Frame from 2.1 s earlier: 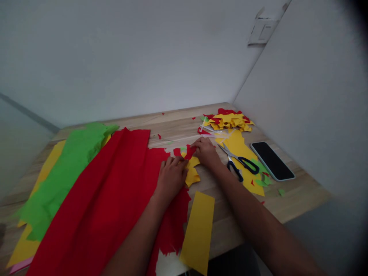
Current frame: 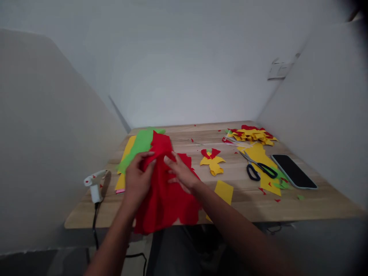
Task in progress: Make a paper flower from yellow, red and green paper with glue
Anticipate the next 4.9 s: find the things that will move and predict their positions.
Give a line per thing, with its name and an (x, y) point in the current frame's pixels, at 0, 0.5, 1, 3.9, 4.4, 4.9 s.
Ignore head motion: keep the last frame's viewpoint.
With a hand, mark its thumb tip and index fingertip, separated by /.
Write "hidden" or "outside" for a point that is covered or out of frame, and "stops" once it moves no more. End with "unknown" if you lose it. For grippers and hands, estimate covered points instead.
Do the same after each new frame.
large red paper sheet: (164, 186) (183, 155) (163, 176) (186, 176) stops
large green paper sheet: (138, 147) (144, 155) (124, 132) (152, 163) (152, 163) (149, 149)
dark-handled scissors: (257, 167) (257, 167) (257, 167) (256, 208) (243, 216) (250, 224)
left hand: (156, 161)/(154, 156) (142, 161)/(132, 153) (110, 134)/(109, 129) (134, 173)/(133, 174) (134, 158)/(132, 156) unknown
right hand: (164, 159)/(166, 153) (195, 137)/(195, 136) (161, 147)/(167, 141) (254, 212)/(243, 199) (237, 222)/(230, 207) (249, 231)/(237, 218)

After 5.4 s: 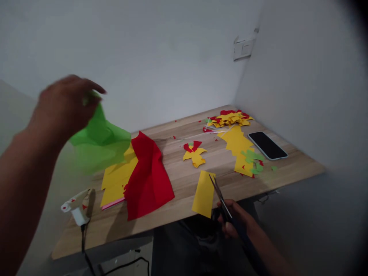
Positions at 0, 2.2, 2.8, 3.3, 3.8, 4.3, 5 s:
large green paper sheet: (99, 142) (95, 116) (131, 151) (135, 151) (140, 148) (131, 156) (127, 149)
dark-handled scissors: (227, 213) (222, 209) (222, 207) (222, 209) (220, 214) (221, 213) (227, 211)
left hand: (99, 102)/(104, 98) (106, 98)/(111, 102) (151, 161)/(149, 160) (147, 168)/(146, 167) (107, 167)/(110, 162) (122, 160)/(123, 161) (150, 139)/(148, 135)
right hand: (220, 224)/(217, 209) (215, 218)/(213, 206) (217, 218)/(215, 207) (217, 219)/(215, 208) (216, 225)/(213, 213) (217, 226)/(214, 212) (222, 223)/(219, 210)

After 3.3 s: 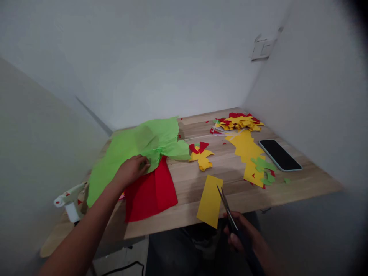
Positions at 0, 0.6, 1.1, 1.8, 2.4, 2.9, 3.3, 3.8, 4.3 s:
large green paper sheet: (138, 147) (144, 145) (134, 152) (130, 144) (133, 154) (140, 182) (144, 183) stops
dark-handled scissors: (232, 221) (230, 226) (230, 225) (237, 224) (197, 238) (198, 251) (200, 261) (198, 257) (193, 251)
left hand: (149, 166)/(149, 166) (108, 163)/(111, 157) (124, 156)/(124, 157) (155, 136)/(153, 131) (145, 184)/(147, 178) (174, 219)/(178, 207) (187, 237)/(185, 237) (185, 234)/(180, 223) (184, 251)/(186, 239)
right hand: (228, 233)/(222, 218) (227, 240)/(220, 223) (226, 240)/(221, 222) (233, 237)/(227, 220) (191, 256)/(187, 240) unknown

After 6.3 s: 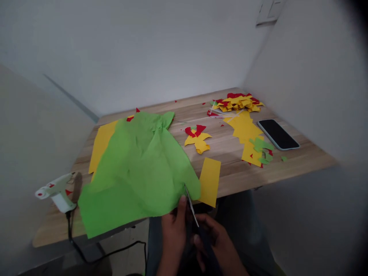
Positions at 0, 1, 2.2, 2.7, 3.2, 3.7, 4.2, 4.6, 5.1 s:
dark-handled scissors: (198, 226) (205, 239) (205, 229) (202, 232) (225, 269) (210, 234) (200, 235) (201, 242) (189, 241)
left hand: (188, 195)/(185, 217) (192, 204)/(188, 223) (191, 209)/(190, 228) (190, 209)/(189, 222) (180, 207)/(180, 227) (178, 212)/(180, 230) (174, 215)/(174, 240) (163, 218)/(161, 237) (165, 218)/(165, 242)
right hand: (192, 236)/(186, 223) (197, 252)/(195, 238) (204, 238)/(195, 231) (195, 242)/(191, 231) outside/(213, 266) (203, 245)/(203, 240) (198, 248)/(190, 242) (201, 257)/(192, 248) (188, 262)/(176, 247)

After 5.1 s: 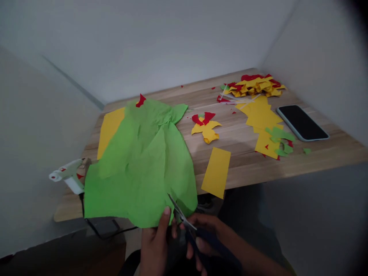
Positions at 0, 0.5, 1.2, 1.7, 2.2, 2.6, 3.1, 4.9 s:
large green paper sheet: (147, 165) (143, 165) (141, 164) (144, 166) (144, 168) (144, 169) (143, 175) (144, 177)
dark-handled scissors: (194, 230) (190, 230) (189, 227) (183, 223) (183, 221) (182, 219) (179, 219) hidden
left hand: (170, 206)/(170, 227) (171, 206)/(170, 228) (170, 208)/(169, 223) (169, 212)/(167, 221) (173, 215)/(172, 230) (170, 217)/(166, 222) (170, 224)/(165, 225) (191, 216)/(189, 221)
right hand: (193, 251)/(181, 233) (189, 248)/(179, 233) (182, 249)/(176, 227) (173, 238)/(173, 222) (173, 236)/(172, 222) (167, 235)/(171, 221) (167, 226)/(168, 218) unknown

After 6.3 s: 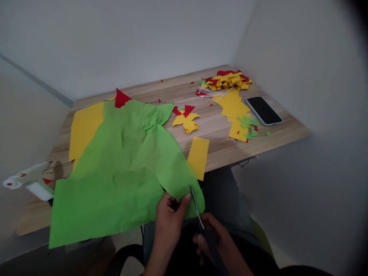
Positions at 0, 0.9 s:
left hand: (192, 194)/(186, 198) (185, 194)/(180, 192)
right hand: (193, 236)/(193, 227) (202, 243)/(194, 233)

